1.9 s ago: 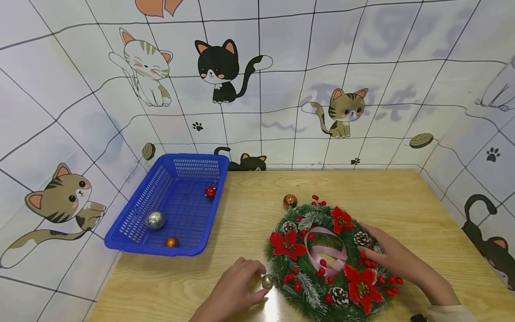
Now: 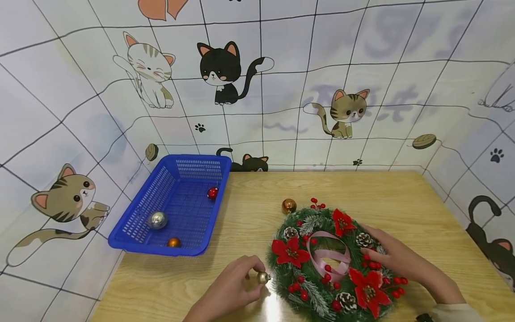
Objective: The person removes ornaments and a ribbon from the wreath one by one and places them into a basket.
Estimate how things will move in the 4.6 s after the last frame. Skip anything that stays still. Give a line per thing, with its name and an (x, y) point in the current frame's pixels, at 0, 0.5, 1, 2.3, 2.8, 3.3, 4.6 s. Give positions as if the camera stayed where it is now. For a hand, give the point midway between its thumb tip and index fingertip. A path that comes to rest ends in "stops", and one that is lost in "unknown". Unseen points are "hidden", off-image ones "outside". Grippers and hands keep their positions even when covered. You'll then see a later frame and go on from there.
small gold ball ornament: (262, 278) (257, 269) (245, 260) (202, 236) (191, 235) (184, 233) (179, 237)
left hand: (267, 284) (261, 274) (249, 264) (206, 239) (195, 237) (188, 235) (183, 238)

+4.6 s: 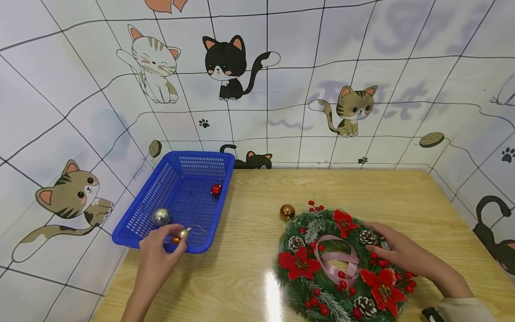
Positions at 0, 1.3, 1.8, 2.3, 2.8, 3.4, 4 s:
bronze ball ornament: (286, 213) (286, 213) (286, 213) (286, 213) (286, 213) (279, 236) (274, 240)
Christmas wreath with red flowers: (340, 267) (339, 270) (339, 271) (338, 274) (337, 277) stops
left hand: (187, 235) (223, 238) (250, 244) (258, 247) (266, 247) (272, 247) (275, 244)
right hand: (369, 236) (363, 238) (362, 238) (359, 240) (358, 243) stops

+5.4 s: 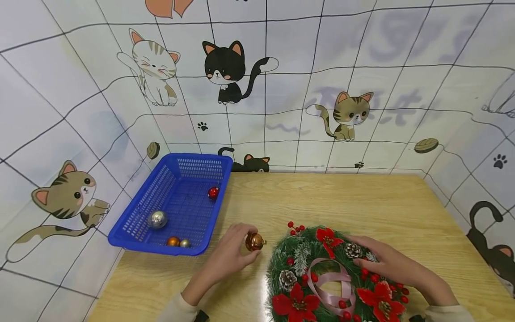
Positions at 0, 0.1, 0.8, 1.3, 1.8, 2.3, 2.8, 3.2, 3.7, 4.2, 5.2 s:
bronze ball ornament: (254, 241) (253, 240) (248, 233) (229, 226) (205, 220) (192, 223) (184, 227) (180, 230) (179, 230) (208, 205) (208, 205)
left hand: (261, 244) (261, 242) (256, 233) (237, 226) (213, 220) (198, 223) (189, 226) (186, 229) (186, 228) (195, 229) (271, 255)

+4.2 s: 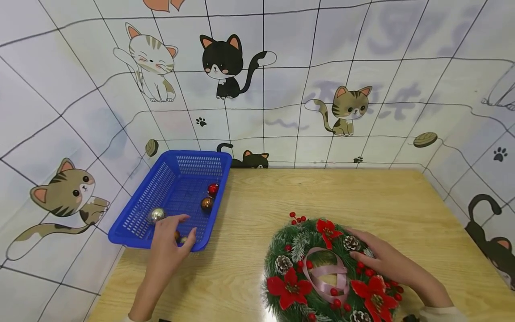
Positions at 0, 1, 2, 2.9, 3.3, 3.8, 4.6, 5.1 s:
pink ribbon: (326, 272) (326, 272) (326, 272) (326, 272) (328, 269) (327, 269) (320, 265) (305, 255)
left hand: (195, 225) (271, 249) (305, 263) (312, 268) (310, 267) (308, 265) (298, 258) (273, 242)

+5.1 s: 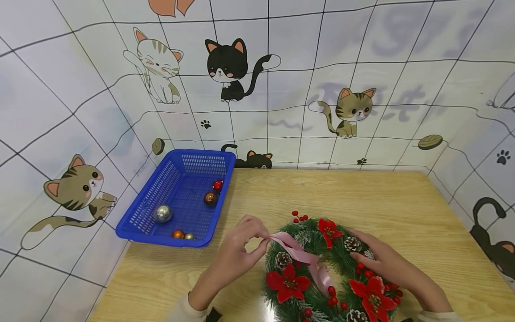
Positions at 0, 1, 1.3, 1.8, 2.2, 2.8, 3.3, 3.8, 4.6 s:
pink ribbon: (303, 255) (267, 232) (254, 229) (241, 226) (229, 224) (213, 227) (194, 222) (179, 218) (189, 226)
left hand: (272, 241) (224, 223) (209, 218) (191, 214) (177, 211) (156, 209) (130, 209) (113, 206) (153, 218)

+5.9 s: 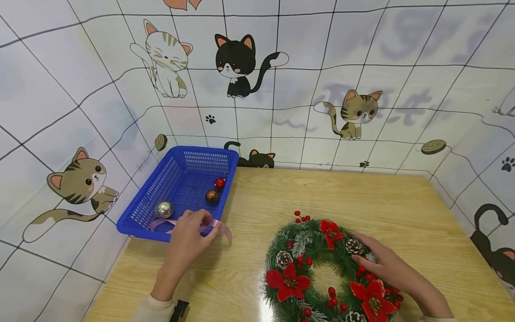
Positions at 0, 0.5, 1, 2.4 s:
pink ribbon: (173, 224) (201, 224) (194, 215) (197, 221)
left hand: (217, 225) (214, 223) (186, 213) (210, 210)

